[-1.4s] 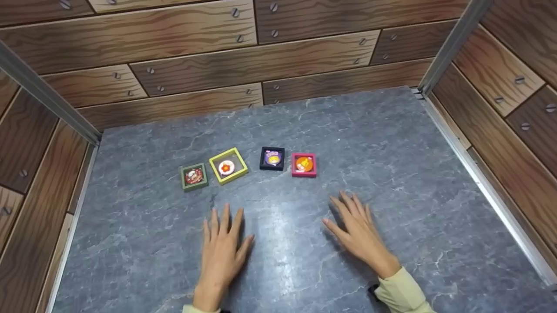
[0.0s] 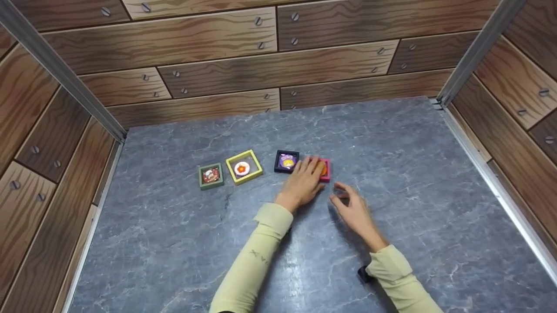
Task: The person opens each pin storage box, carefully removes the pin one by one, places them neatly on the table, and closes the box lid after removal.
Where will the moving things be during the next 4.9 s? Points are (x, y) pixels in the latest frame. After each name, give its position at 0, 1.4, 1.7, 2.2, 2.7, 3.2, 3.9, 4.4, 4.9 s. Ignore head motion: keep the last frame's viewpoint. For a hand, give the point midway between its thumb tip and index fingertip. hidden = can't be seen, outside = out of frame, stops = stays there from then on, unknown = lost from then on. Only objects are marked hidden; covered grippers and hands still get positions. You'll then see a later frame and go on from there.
pink square pin box: (320, 170) (323, 179) (325, 184) (322, 193) (315, 205) (310, 219) (311, 227) (311, 230) (311, 234)
round orange pin: (322, 169) (321, 176) (325, 184) (320, 192) (313, 204) (308, 219) (309, 227) (310, 231) (309, 235)
left hand: (330, 176) (336, 182) (337, 186) (333, 195) (326, 208) (319, 223) (321, 231) (321, 235) (322, 237)
right hand: (339, 191) (342, 189) (343, 188) (339, 191) (330, 201) (320, 213) (327, 223) (328, 226) (326, 230)

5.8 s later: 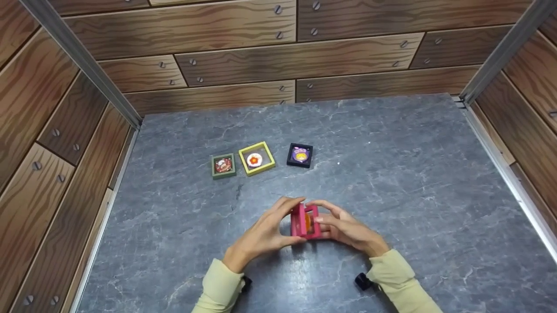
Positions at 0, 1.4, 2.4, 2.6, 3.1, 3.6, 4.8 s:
pink square pin box: (305, 222) (273, 205) (266, 205) (262, 205) (261, 206) (267, 205) hidden
round orange pin: (309, 223) (274, 205) (270, 204) (268, 205) (269, 206) (280, 204) (338, 198)
left hand: (311, 221) (274, 205) (266, 202) stops
right hand: (318, 214) (290, 208) (276, 206) (271, 208) (270, 210) (281, 208) (339, 202)

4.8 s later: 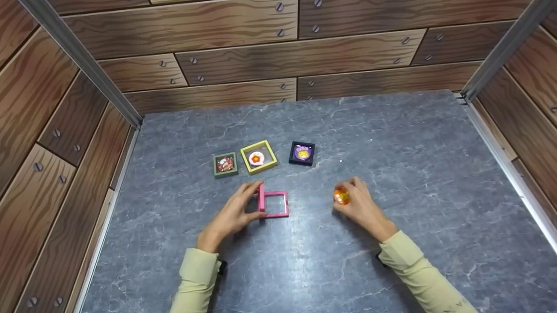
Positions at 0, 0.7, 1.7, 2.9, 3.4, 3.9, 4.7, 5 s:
round orange pin: (341, 196) (359, 191) (367, 191) stops
right hand: (342, 200) (359, 196) (367, 195) (364, 186) (329, 190) (296, 189) (287, 195) (289, 196)

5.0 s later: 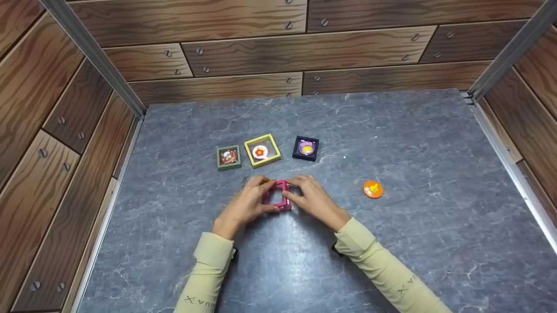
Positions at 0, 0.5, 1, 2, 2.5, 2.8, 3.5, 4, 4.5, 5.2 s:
pink square pin box: (277, 196) (281, 196) (283, 195) (291, 203) stops
left hand: (285, 198) (288, 199) (288, 199) (292, 200) (300, 185) (304, 178) (309, 161) (311, 154) (315, 152) (318, 154)
right hand: (292, 191) (295, 193) (296, 194) (297, 194) (306, 187) (313, 179) (324, 167) (325, 164) (322, 166) (322, 167)

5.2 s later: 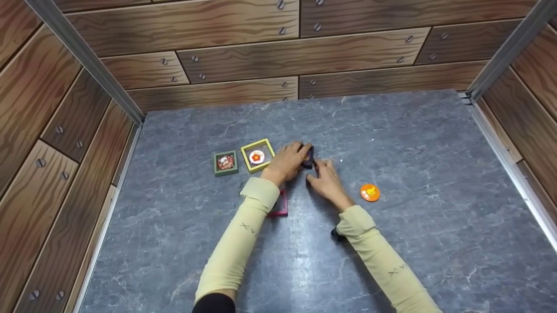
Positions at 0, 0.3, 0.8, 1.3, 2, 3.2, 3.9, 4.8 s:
black square pin box: (305, 156) (303, 161) (304, 168) (305, 176) (307, 187) (310, 195) (311, 194) (306, 195)
round purple pin: (307, 156) (306, 161) (304, 170) (305, 176) (306, 187) (309, 195) stops
left hand: (315, 158) (313, 163) (314, 171) (315, 179) (317, 189) (320, 199) stops
right hand: (319, 171) (319, 174) (322, 175) (323, 180) (325, 186) (323, 192) stops

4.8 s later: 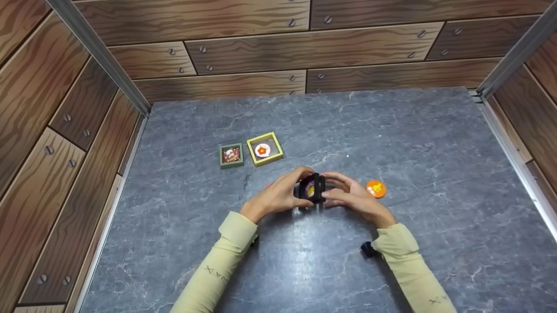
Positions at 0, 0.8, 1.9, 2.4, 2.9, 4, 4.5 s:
round purple pin: (311, 190) (311, 191) (319, 192) (318, 193) (318, 193) (320, 192) (340, 191)
right hand: (329, 188) (328, 194) (332, 197) (333, 198) (329, 193) (322, 196) (342, 193)

